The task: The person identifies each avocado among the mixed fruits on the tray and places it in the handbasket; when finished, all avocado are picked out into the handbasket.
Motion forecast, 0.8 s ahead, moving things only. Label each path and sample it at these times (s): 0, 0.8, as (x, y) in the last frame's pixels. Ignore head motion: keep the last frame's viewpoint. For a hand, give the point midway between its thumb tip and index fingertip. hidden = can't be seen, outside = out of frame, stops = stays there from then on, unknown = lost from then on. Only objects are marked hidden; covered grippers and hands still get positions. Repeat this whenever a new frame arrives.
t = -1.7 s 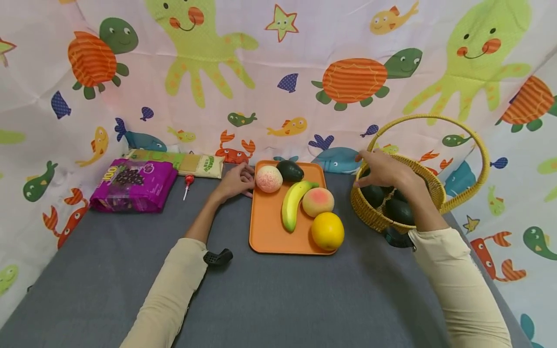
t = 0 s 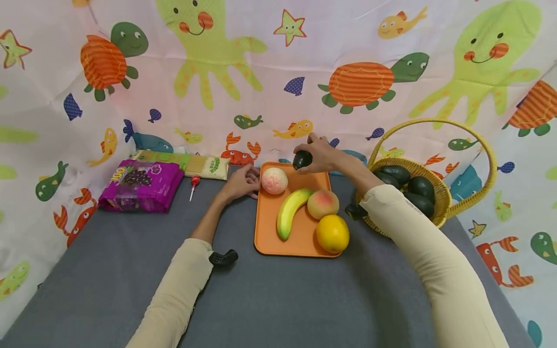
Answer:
dark green avocado: (303, 159) (388, 182)
right hand: (298, 163) (376, 180)

